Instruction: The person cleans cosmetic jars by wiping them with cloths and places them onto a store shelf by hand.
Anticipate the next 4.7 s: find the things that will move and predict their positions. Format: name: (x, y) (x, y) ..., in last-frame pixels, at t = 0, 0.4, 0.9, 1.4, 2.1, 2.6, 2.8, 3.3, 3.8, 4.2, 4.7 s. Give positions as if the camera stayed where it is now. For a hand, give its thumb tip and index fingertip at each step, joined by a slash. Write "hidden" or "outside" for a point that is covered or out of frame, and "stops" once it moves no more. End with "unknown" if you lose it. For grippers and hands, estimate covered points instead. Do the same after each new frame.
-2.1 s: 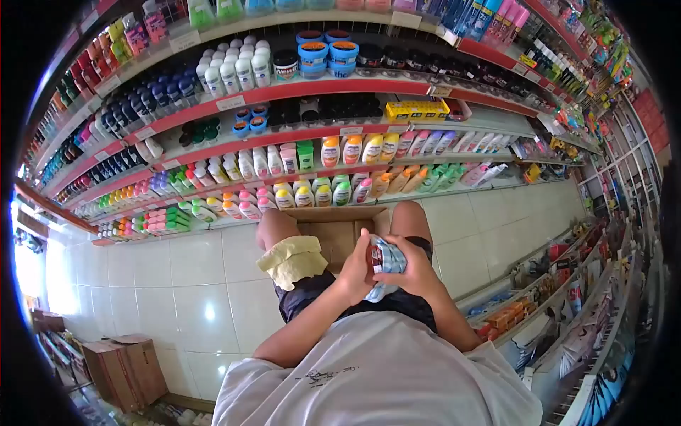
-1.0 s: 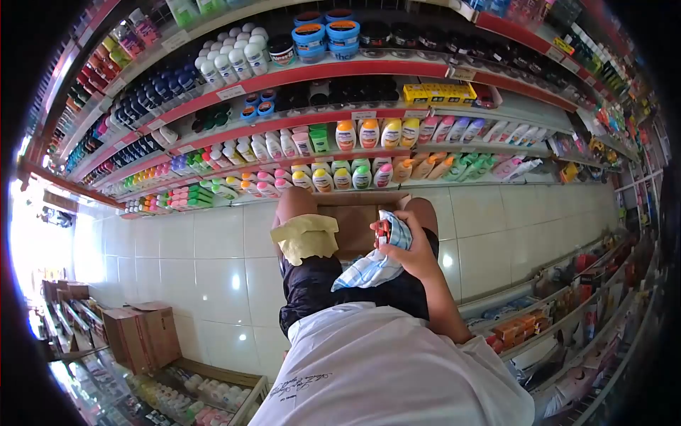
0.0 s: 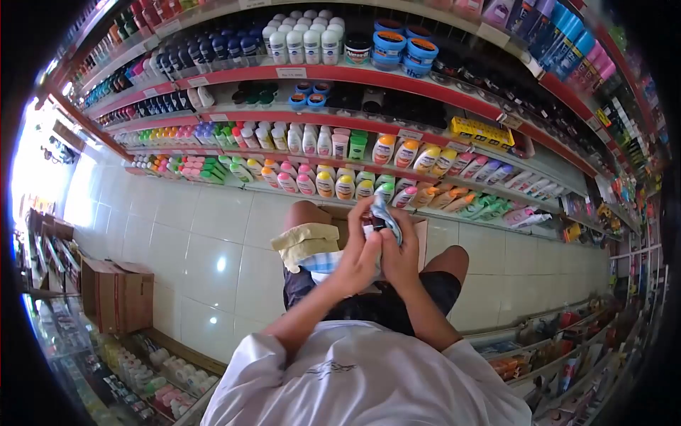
small red jar with black lid: (372, 225) (406, 242) (380, 240) (380, 255) (372, 279) (373, 285) (371, 282) (376, 287) (374, 297) (381, 287) (377, 290)
blue and white plaid cloth: (381, 218) (422, 239) (404, 259) (398, 267) (391, 285) (389, 293) (385, 291) (387, 294) (387, 304) stops
left hand: (367, 228)/(368, 200) (385, 226)/(411, 225) (380, 245)/(383, 226) (368, 255)/(388, 248) (371, 274)/(376, 274) (368, 262)/(378, 271) (361, 259)/(377, 270) (363, 272)/(378, 278) (392, 317)/(385, 270) (389, 305)/(386, 269) (386, 302)/(383, 278)
right hand: (384, 228)/(386, 205) (401, 255)/(424, 223) (393, 258)/(402, 236) (385, 277)/(393, 247) (387, 286)/(383, 261) (380, 287)/(390, 276) (373, 290)/(385, 273) (373, 294)/(382, 280) (380, 280)/(368, 281) (392, 270)/(381, 271) (391, 277)/(385, 280)

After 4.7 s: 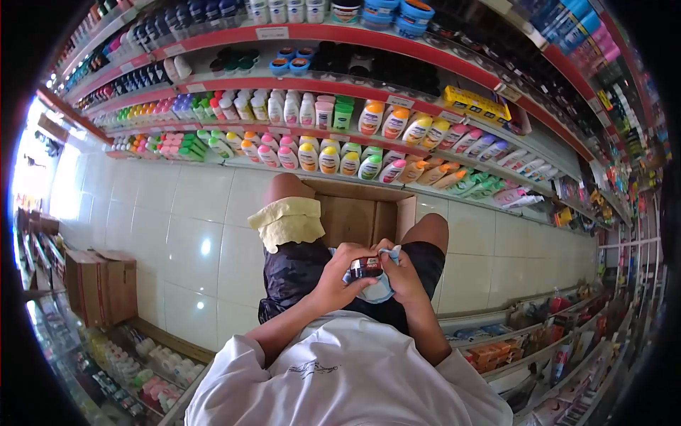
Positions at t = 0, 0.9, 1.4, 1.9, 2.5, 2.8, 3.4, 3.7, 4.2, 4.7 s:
small red jar with black lid: (365, 268) (334, 261) (330, 265) (330, 262) (354, 262) (352, 242) (345, 207) (346, 209) (341, 215) (332, 227)
blue and white plaid cloth: (379, 282) (356, 267) (353, 273) (355, 275) (372, 276) (389, 265) (407, 260) (398, 253) stops
left hand: (376, 282)/(372, 254) (322, 248)/(344, 252) (322, 249)/(342, 258) (316, 244)/(340, 251) (341, 239)/(364, 249) (336, 221)/(366, 226) (352, 222)/(344, 193) (355, 225)/(344, 194) (347, 229)/(337, 199) (316, 226)/(337, 215)
right hand: (381, 254)/(373, 257) (333, 252)/(346, 246) (330, 260)/(336, 251) (332, 266)/(335, 248) (367, 258)/(362, 245) (404, 243)/(399, 236) (469, 264)/(471, 260) (454, 250)/(461, 239) (411, 251)/(417, 237) (425, 268)/(432, 249)

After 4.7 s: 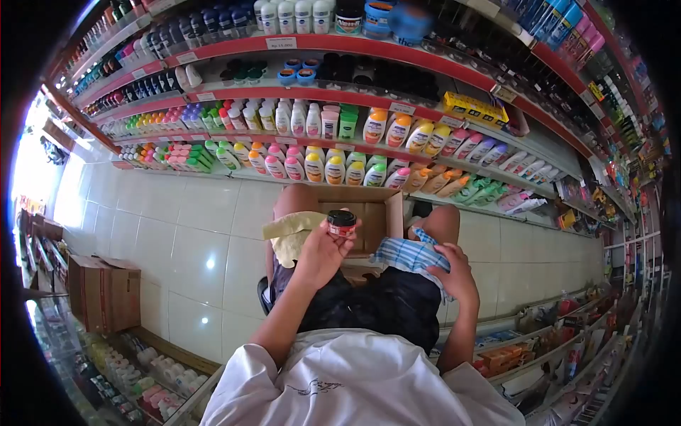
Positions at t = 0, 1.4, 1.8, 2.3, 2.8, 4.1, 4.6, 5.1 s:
small red jar with black lid: (342, 224) (356, 133) (366, 75) (366, 71) (364, 70) hidden hidden hidden
small red jar with black lid: hidden hidden hidden hidden hidden hidden (336, 106) (354, 234)
left hand: (325, 222)/(346, 212) (348, 135)/(344, 126) (361, 73)/(355, 67) (359, 66)/(362, 60) (355, 71)/(362, 67) (358, 58)/(356, 46) (347, 113)/(338, 102) (357, 231)/(357, 223)
right hand: (433, 267)/(440, 248) (369, 137)/(366, 128) (376, 75)/(374, 69) (374, 67)/(374, 61) (372, 73)/(370, 71) (385, 40)/(381, 37) (388, 140)/(389, 132) (383, 252)/(390, 231)

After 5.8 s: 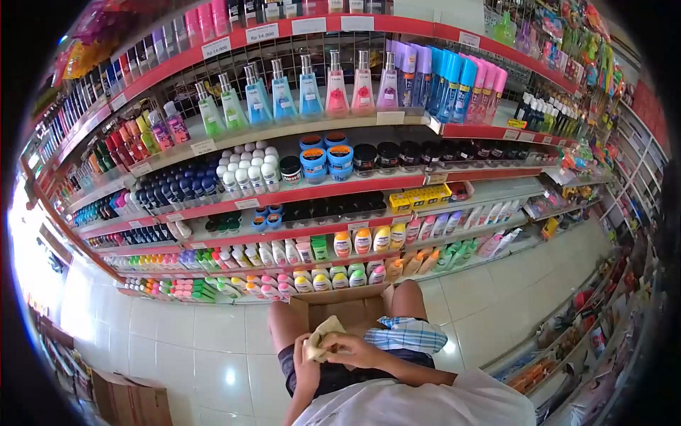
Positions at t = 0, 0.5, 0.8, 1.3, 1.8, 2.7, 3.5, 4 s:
pale yellow cloth: (322, 339) (336, 313) (346, 317) (292, 308) (296, 298) stops
left hand: (316, 345)/(314, 337) (333, 321)/(332, 306) (334, 313)/(341, 306) (284, 301)/(284, 297) (292, 291)/(288, 286) (298, 293)/(295, 287) (297, 294)/(292, 290) (296, 291)/(298, 288)
right hand: (329, 355)/(324, 351) (339, 330)/(332, 320) (375, 282)/(363, 279) outside/(468, 2) (437, 9)/(444, 4) outside (499, 108)/(505, 89) (504, 105)/(508, 101)

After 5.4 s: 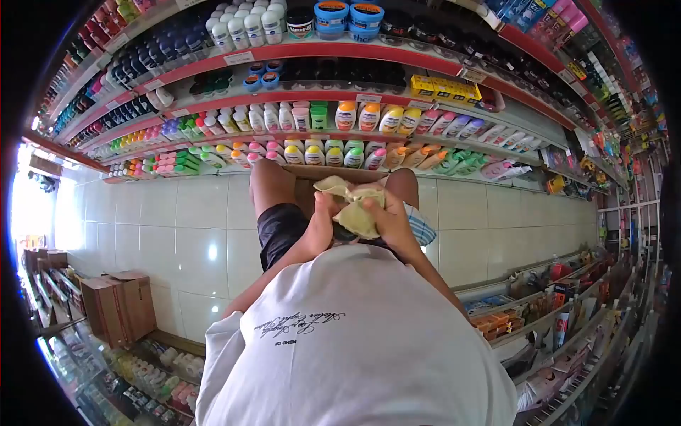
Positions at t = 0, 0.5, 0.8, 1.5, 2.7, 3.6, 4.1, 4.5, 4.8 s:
small red jar with black lid: hidden hidden hidden hidden hidden hidden (353, 220) (357, 243) (352, 237)
pale yellow cloth: (352, 208) (350, 218) (360, 211) (356, 220) (326, 195) (343, 198) (368, 211) (378, 226) (369, 227)
left hand: (314, 192)/(354, 195) (318, 190)/(357, 191) (311, 192)/(353, 186) (313, 205)/(349, 182) (293, 179)/(321, 178) (321, 183)/(329, 192) (352, 220)/(346, 220) (348, 240)/(357, 232) (337, 215)/(356, 214)
right hand: (361, 207)/(351, 194) (350, 226)/(346, 202) (354, 214)/(350, 199) (355, 240)/(351, 221) (329, 204)/(322, 192) (332, 206)/(335, 187) (366, 199)/(362, 196) (366, 223)/(367, 214) (357, 231)/(360, 216)

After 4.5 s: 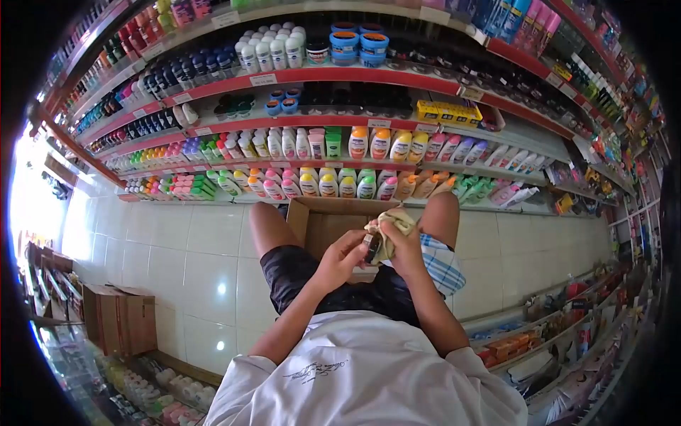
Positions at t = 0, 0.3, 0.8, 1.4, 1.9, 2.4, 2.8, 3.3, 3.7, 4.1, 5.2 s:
small red jar with black lid: (371, 246) (366, 237) (368, 176) (372, 179) (393, 176) (394, 182) (392, 187) (407, 195) (373, 171) (371, 171) (410, 208)
blue and white plaid cloth: (442, 264) (442, 264) (442, 264) (442, 264) (442, 264) (442, 264) (442, 264) (442, 264) (442, 264) (442, 264) (420, 209)
pale yellow cloth: (392, 229) (383, 227) (388, 177) (387, 177) (404, 190) (408, 185) (421, 188) (453, 197) (452, 235) (455, 236) hidden
left hand: (363, 241)/(371, 237) (352, 215)/(370, 216) (353, 157)/(376, 160) (352, 162)/(381, 161) (379, 167)/(392, 163) (391, 172)/(401, 170) (377, 168)/(399, 169) (387, 176)/(412, 179) (354, 157)/(378, 157) (353, 157)/(376, 157) (400, 191)/(410, 192)
right hand: (381, 225)/(381, 217) (372, 230)/(374, 217) (368, 188)/(384, 165) (373, 194)/(381, 174) (392, 191)/(398, 174) (389, 191)/(403, 173) (430, 188)/(430, 172) (457, 193)/(462, 181) (465, 236)/(462, 236) (481, 239)/(488, 234) (423, 201)/(430, 192)

